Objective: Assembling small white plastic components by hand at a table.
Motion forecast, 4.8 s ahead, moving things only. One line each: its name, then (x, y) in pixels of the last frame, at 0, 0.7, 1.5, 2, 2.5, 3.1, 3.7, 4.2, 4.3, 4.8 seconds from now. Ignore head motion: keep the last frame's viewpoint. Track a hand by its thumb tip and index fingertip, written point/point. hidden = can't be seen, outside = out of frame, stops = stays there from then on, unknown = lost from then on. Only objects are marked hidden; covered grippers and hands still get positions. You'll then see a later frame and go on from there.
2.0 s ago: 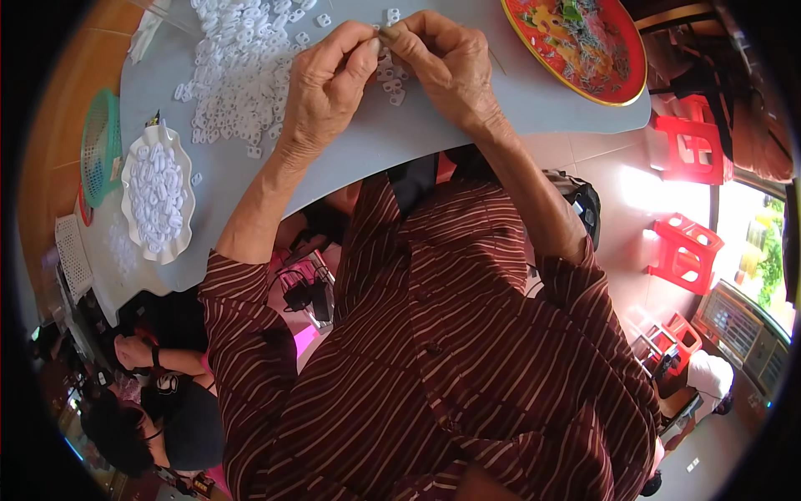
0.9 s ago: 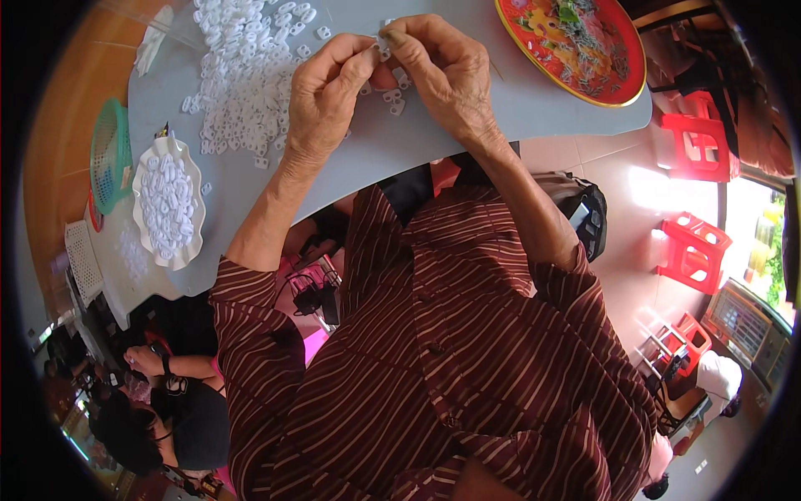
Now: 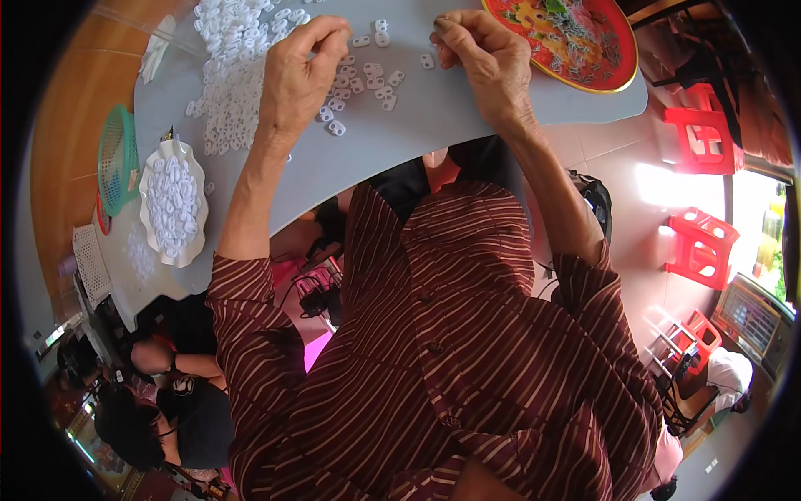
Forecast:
white plastic two-hole base: (438, 28) (420, 37) (415, 33) (413, 30) (407, 36) (412, 31) (406, 41) (398, 43) (397, 45) (398, 51)
white oval plastic cap: (362, 41) (382, 26) (400, 46) (402, 58) (389, 29) (394, 25) (400, 32) (395, 30) (395, 32) (397, 41)
left hand: (341, 35)/(347, 28) (370, 45)/(371, 35) (387, 42)/(397, 35) (383, 47)/(401, 49) (373, 30)/(384, 18) (380, 26)/(396, 31) (388, 31)/(388, 41) (383, 28)/(381, 39) (380, 28)/(379, 40) (384, 36)/(383, 42)
right hand: (442, 25)/(437, 26) (424, 44)/(424, 40) (416, 42)/(409, 36) (418, 41)/(415, 35) (407, 45)/(402, 39) (416, 37)/(411, 36) (410, 45)/(411, 35) (406, 53)/(408, 24) (402, 58)/(406, 25) (392, 65)/(397, 35)

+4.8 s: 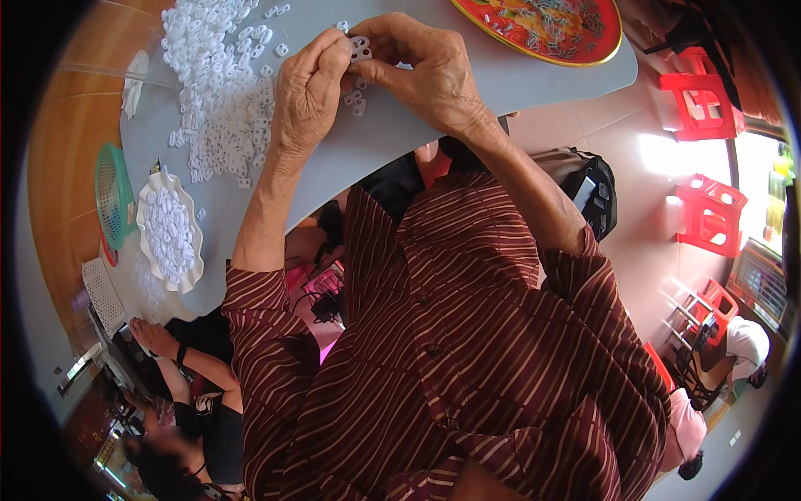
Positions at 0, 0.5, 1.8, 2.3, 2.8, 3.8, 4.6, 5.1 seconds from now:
left hand: (344, 39)/(347, 46) (346, 45)/(347, 49) (334, 63)/(340, 70) (202, 66)/(227, 63) (201, 61)/(228, 53) (252, 49)/(268, 49) (275, 49)/(282, 48) (284, 50)/(287, 47)
right hand: (358, 68)/(359, 36) (360, 69)/(365, 47) outside outside (277, 25)/(277, 23) (315, 55)/(317, 46) (334, 59)/(311, 59) (329, 54)/(322, 48)

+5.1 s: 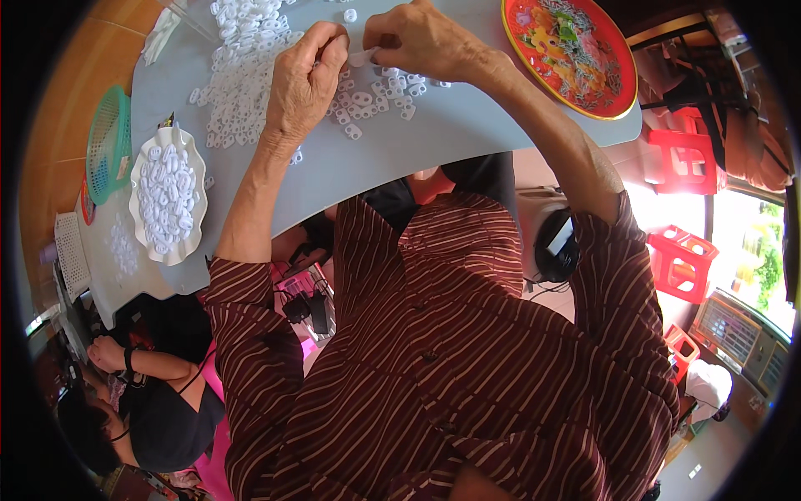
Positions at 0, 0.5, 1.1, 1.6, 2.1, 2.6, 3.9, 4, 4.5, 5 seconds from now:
white oval plastic piece: (362, 58) (388, 45) (407, 28) (404, 29) hidden hidden hidden hidden hidden hidden
white plastic two-hole base: (456, 61) (456, 61) (456, 61) (453, 62) (451, 63) (450, 64) (430, 38) (428, 39) (417, 46) (417, 57)
left hand: (343, 38)/(343, 37) (367, 35)/(367, 38) (395, 26)/(397, 41) (387, 32)/(402, 32) (377, 41)/(380, 36) (381, 49)/(392, 35) (411, 43)/(422, 47) (413, 44)/(421, 51) (396, 46)/(405, 52) (394, 57)/(403, 57)
right hand: (378, 55)/(372, 47) (396, 47)/(385, 40) (424, 36)/(412, 22) (422, 35)/(409, 19) (411, 32)/(408, 24) (455, 56)/(446, 51) (439, 33)/(429, 27) (433, 42)/(425, 35) (544, 23)/(539, 15) (545, 51)/(548, 48)

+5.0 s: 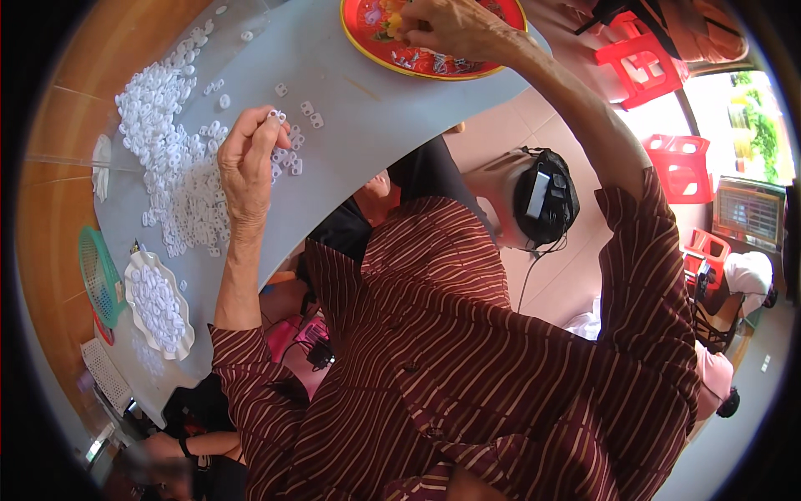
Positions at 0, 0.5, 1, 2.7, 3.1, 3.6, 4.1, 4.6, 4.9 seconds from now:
right hand: (412, 34)/(416, 29) (420, 23)/(422, 16) (421, 30)/(428, 18) (279, 85)/(274, 86) (270, 92)/(267, 92) (277, 91)/(275, 94) (275, 97)/(273, 93) (272, 96)/(281, 102) (271, 94)/(281, 101)

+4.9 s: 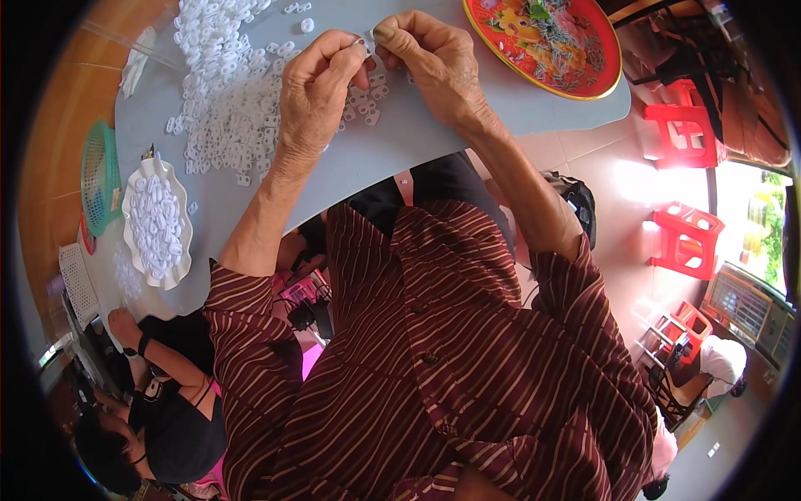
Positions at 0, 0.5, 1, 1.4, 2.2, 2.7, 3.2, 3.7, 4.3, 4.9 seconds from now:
white oval plastic cap: (307, 25) (307, 25) (307, 25) (307, 25) (307, 25) (307, 25) (307, 25) (336, 25) (376, 28) (357, 16)
white plastic two-hole base: (367, 45) (370, 45) (368, 43) (371, 42) (368, 37) (366, 47) (361, 33) (372, 29) (387, 19) (391, 18)
left hand: (358, 47)/(368, 55) (363, 47)/(368, 54) (363, 45)/(371, 49) (353, 40)/(372, 47) (355, 38)/(372, 61) (357, 42)/(383, 61) (356, 39)/(369, 40) (300, 20)/(293, 22) (359, 24)/(364, 16) (345, 20)/(362, 26)
right hand: (376, 33)/(377, 44) (374, 36)/(374, 44) (380, 33)/(376, 42) (381, 34)/(377, 44) (372, 33)/(371, 37) (378, 32)/(367, 36) (375, 36)/(366, 30) (381, 34)/(373, 34) (395, 20)/(372, 18) (392, 23)/(382, 17)

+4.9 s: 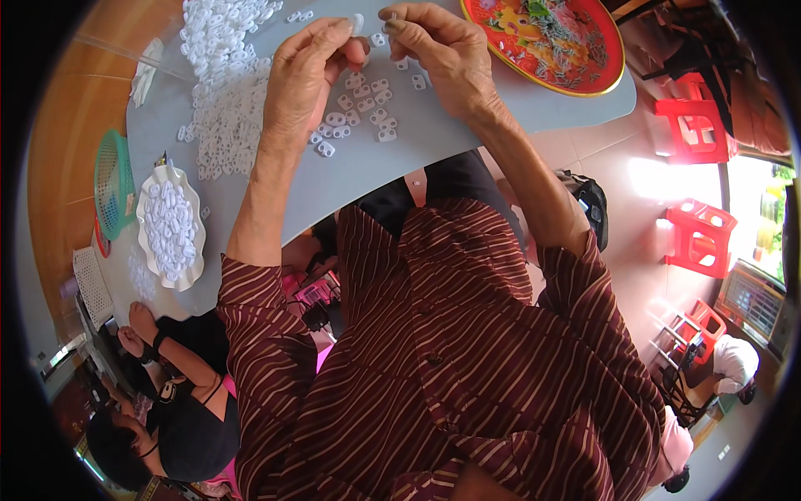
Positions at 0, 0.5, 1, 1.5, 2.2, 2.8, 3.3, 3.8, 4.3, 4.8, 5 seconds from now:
white oval plastic cap: (357, 23) (364, 35) (369, 41) (367, 39) hidden hidden hidden hidden hidden hidden hidden
white plastic two-hole base: (389, 24) (376, 41) (372, 45) (367, 49) (370, 50) (373, 61) (366, 48) (383, 40) hidden hidden hidden
left hand: (344, 28)/(362, 33) (348, 31)/(363, 41) (361, 42)/(361, 52) (352, 34)/(352, 48) (356, 39)/(356, 52) (358, 48)/(359, 64) (353, 37)/(354, 54) (373, 47)/(365, 65) (417, 71)/(410, 77) (377, 66)/(375, 84) (348, 49)/(357, 70)
right hand: (390, 29)/(381, 23) (381, 45)/(377, 29) (379, 50)/(368, 30) (370, 60)/(366, 34) (369, 64)/(375, 41) (372, 70)/(386, 56) (376, 52)/(370, 40) (388, 43)/(383, 40) outside (316, 14)/(309, 9) (323, 16)/(327, 16)

